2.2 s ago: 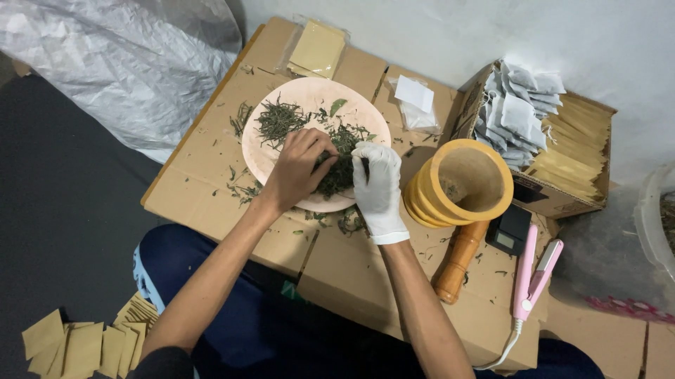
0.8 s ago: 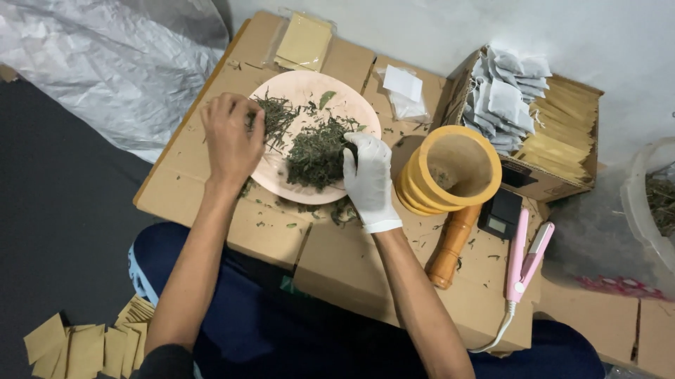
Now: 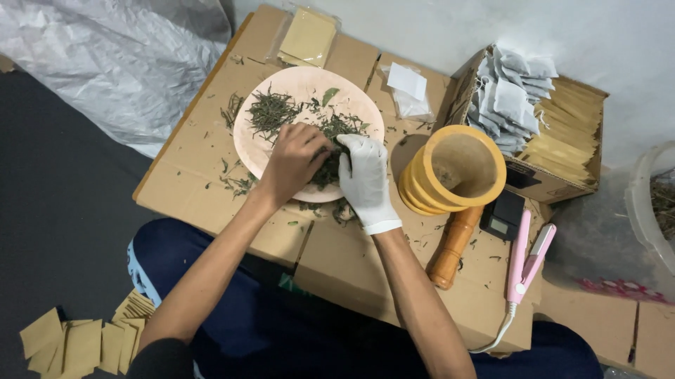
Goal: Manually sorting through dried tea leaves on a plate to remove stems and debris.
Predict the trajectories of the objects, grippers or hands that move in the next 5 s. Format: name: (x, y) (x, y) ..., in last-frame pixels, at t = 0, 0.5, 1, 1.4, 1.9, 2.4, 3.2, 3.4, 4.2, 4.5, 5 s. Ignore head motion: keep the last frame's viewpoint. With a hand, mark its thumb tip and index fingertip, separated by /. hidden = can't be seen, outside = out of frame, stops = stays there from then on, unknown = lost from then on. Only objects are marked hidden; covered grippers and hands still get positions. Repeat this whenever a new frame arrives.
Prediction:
left hand: (326, 153)/(327, 150) (333, 150)/(331, 147) (332, 154)/(329, 153) (333, 154)/(332, 150) (334, 153)/(328, 149) (333, 156)/(328, 150) (332, 158)/(329, 154) (331, 156)/(328, 154) (283, 113)/(284, 114) (267, 107)/(262, 104) (327, 169)/(327, 149)
right hand: (343, 158)/(338, 138) (340, 150)/(338, 147) (346, 149)/(342, 145) (346, 147)/(340, 144) (339, 146)/(337, 142) (345, 142)/(343, 141) (340, 145)/(337, 143) (342, 144)/(340, 142) (354, 145)/(349, 144) (353, 147)/(345, 142) (354, 151)/(343, 134)

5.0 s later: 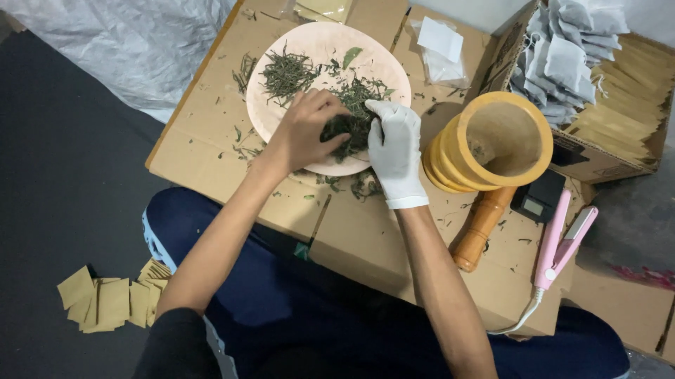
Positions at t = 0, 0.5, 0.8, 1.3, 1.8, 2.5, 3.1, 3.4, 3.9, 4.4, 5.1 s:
left hand: (347, 139)/(348, 117) (349, 125)/(349, 118) (349, 122)/(348, 117) (352, 123)/(351, 117) (350, 122)/(350, 116) (361, 130)/(360, 120) (333, 103)/(336, 101) (285, 64)/(285, 62) (323, 102)/(327, 89) (345, 122)/(346, 115) (355, 122)/(355, 114)
right hand: (377, 119)/(365, 100) (361, 123)/(354, 109) (356, 122)/(352, 111) (358, 121)/(356, 115) (357, 123)/(357, 118) (373, 109)/(372, 104) (372, 114)/(373, 114) (374, 120)/(374, 105) (370, 122)/(370, 108) (362, 124)/(363, 108) (350, 129)/(355, 112)

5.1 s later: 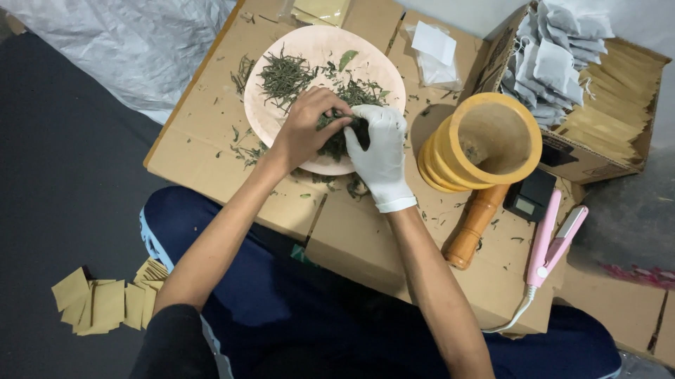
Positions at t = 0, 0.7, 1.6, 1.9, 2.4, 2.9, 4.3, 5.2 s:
thin dried tea stem: (351, 116) (355, 112) (353, 116) (356, 114) (354, 113) (290, 70) hidden hidden
left hand: (351, 123)/(351, 115) (350, 118)/(350, 111) (349, 122)/(350, 118) (350, 117)/(344, 107) (349, 118)/(347, 111) (293, 72)/(286, 71) (350, 133)/(346, 120) (350, 129)/(354, 115)
right hand: (347, 130)/(352, 113) (366, 120)/(359, 105) (360, 117)/(356, 113) (364, 114)/(363, 110) (362, 114)/(360, 109) (384, 109)/(379, 100) (377, 119)/(370, 104) (360, 120)/(358, 111)

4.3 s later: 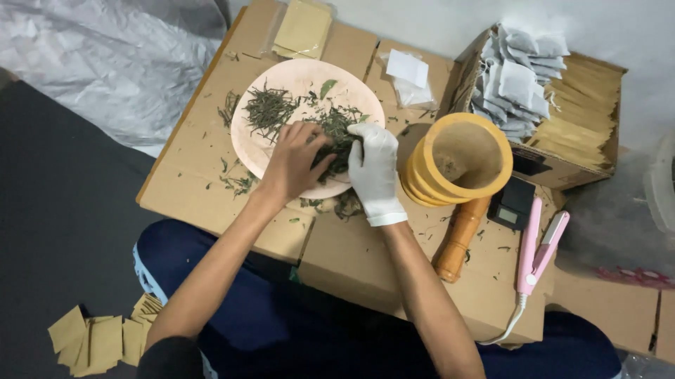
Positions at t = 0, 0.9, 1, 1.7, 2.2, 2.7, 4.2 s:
thin dried tea stem: hidden (338, 143) (337, 143) (338, 143) (320, 134) hidden hidden
left hand: (333, 157)/(328, 145) (332, 153)/(334, 141) (331, 152)/(334, 140) (333, 154)/(335, 143) (319, 141)/(323, 128) (265, 107)/(265, 94) (318, 152)/(317, 148)
right hand: (357, 142)/(349, 129) (341, 144)/(338, 136) (342, 145)/(338, 138) (343, 144)/(340, 141) (340, 144)/(338, 140) (340, 145)/(338, 139) (347, 143)/(340, 133)

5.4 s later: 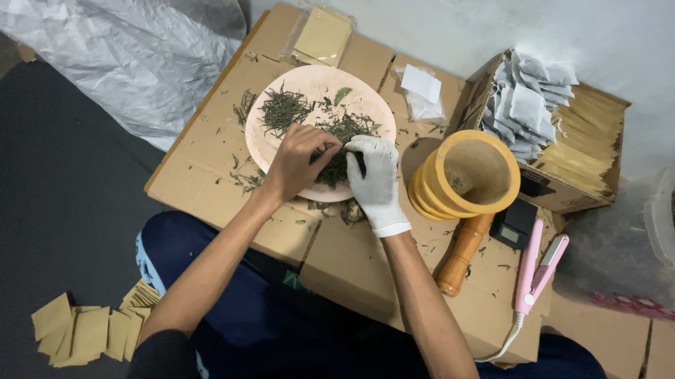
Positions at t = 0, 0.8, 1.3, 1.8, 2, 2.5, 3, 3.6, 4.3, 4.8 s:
thin dried tea stem: (344, 146) (346, 146) (323, 136) hidden hidden hidden hidden hidden hidden hidden
left hand: (338, 150)/(339, 146) (338, 151)/(340, 145) (325, 140)/(323, 140) (276, 114)/(273, 114) (274, 111)/(271, 108) (330, 170)/(333, 152) (337, 159)/(337, 153) (342, 154)/(339, 151) (339, 149)/(341, 145) (334, 144)/(338, 140)
right hand: (349, 154)/(349, 147) (357, 146)/(354, 145) (358, 148)/(356, 136) (360, 148)/(359, 131) (360, 151)/(359, 133) (371, 158)/(360, 131) (356, 154)/(346, 136) (359, 149)/(357, 146) (344, 152)/(345, 147) (365, 146)/(367, 149)

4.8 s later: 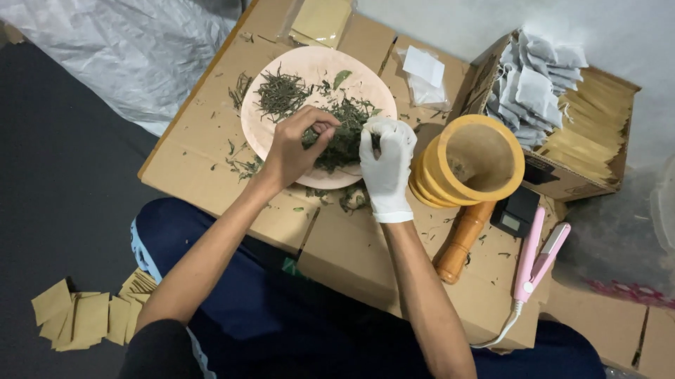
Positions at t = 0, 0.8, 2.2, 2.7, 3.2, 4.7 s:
thin dried tea stem: (337, 127) (343, 134) (299, 96) hidden hidden hidden
left hand: (333, 129)/(337, 125) (339, 136)/(347, 131) (299, 96)/(299, 95) (292, 89)/(288, 79) (331, 149)/(332, 142) (337, 136)/(340, 133)
right hand: (366, 131)/(367, 134) (342, 136)/(346, 133) (362, 132)/(352, 120) (371, 149)/(352, 122) (372, 144)/(353, 123) (356, 132)/(349, 122)

